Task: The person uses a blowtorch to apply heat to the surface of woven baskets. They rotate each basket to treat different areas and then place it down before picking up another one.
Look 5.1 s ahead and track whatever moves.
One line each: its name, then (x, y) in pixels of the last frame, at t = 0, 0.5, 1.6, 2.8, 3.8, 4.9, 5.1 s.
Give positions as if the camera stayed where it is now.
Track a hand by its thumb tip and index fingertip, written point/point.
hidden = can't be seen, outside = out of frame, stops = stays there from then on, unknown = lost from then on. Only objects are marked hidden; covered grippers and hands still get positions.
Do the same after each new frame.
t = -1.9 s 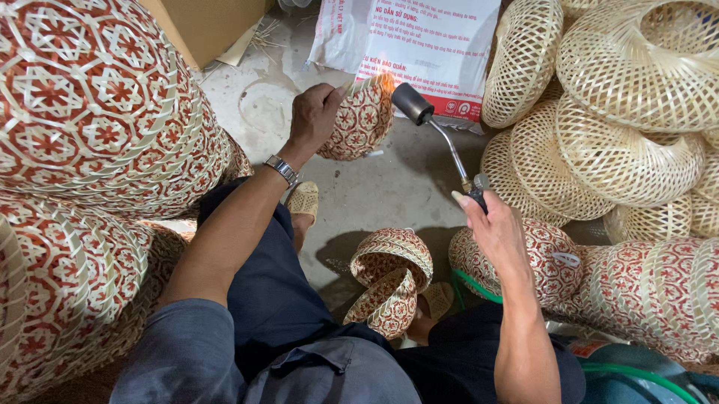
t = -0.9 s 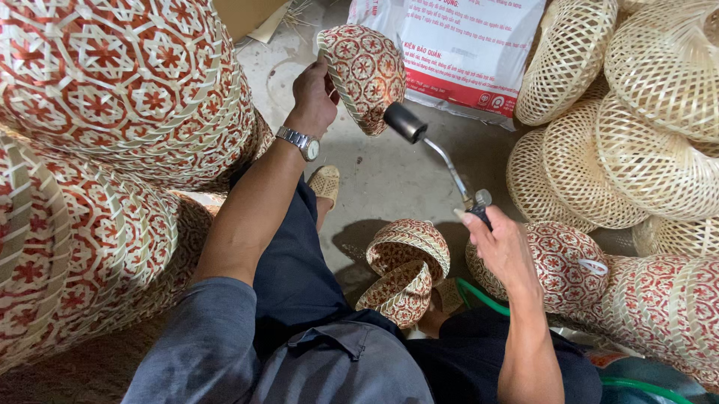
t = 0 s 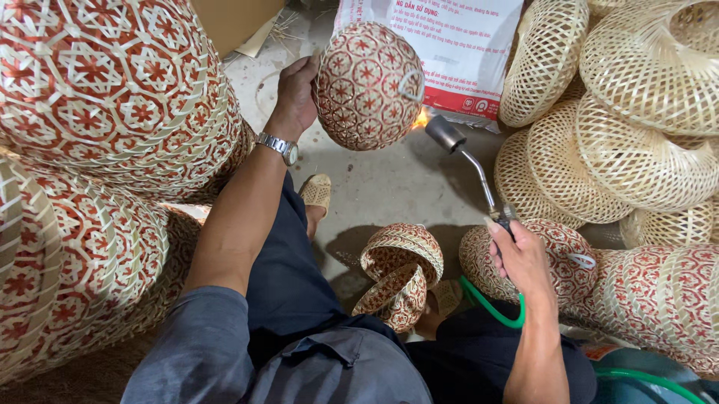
red and cream woven basket: (368, 86) (377, 92) (411, 114) (433, 171) (415, 132) (407, 83) (408, 72)
gas blowtorch with green hose: (482, 180) (471, 192) (483, 132) (526, 128) (464, 164) (481, 184) (487, 177)
left hand: (314, 54)/(328, 57) (341, 65)/(349, 62) (390, 170)/(391, 170) (447, 181)/(446, 135) (379, 137)/(370, 120) (365, 112)/(354, 89) (366, 111)/(350, 82)
right hand: (490, 226)/(487, 237) (479, 230)/(482, 250) (484, 171)/(487, 183) (481, 179)/(494, 191) (463, 210)/(473, 211) (480, 230)/(488, 232) (479, 225)/(489, 238)

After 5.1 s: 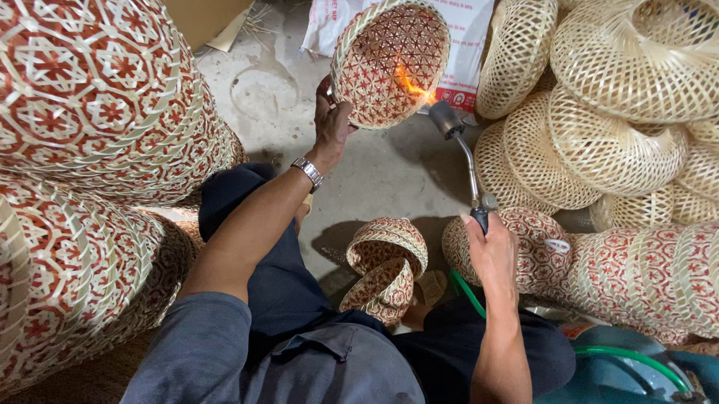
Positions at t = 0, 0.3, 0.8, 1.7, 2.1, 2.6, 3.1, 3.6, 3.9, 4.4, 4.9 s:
red and cream woven basket: (390, 64) (395, 57) (392, 71) (431, 104) (413, 102) (410, 114) (430, 127) (443, 149) (426, 183) (503, 162) (550, 242)
gas blowtorch with green hose: (471, 168) (466, 169) (441, 178) (460, 150) (475, 159) (477, 162) (508, 157) (611, 213) (617, 227) (586, 217) (596, 225)
left hand: (349, 104)/(332, 75) (350, 99)/(334, 69) (341, 105)/(330, 84) (380, 124)/(380, 108) (371, 128)/(360, 110) (372, 134)/(364, 119) (379, 136)/(375, 107) (405, 183)/(401, 153) (389, 199)/(404, 183) (484, 129)/(478, 138) (510, 203)/(522, 212)
right hand: (465, 216)/(474, 229) (461, 216)/(466, 229) (449, 225)/(458, 232) (457, 204)/(463, 212) (473, 209)/(486, 214) (478, 206)/(496, 214) (492, 219)/(491, 216) (564, 255)/(557, 260) (568, 265)/(563, 262) (541, 262)/(536, 272) (554, 268)/(547, 276)

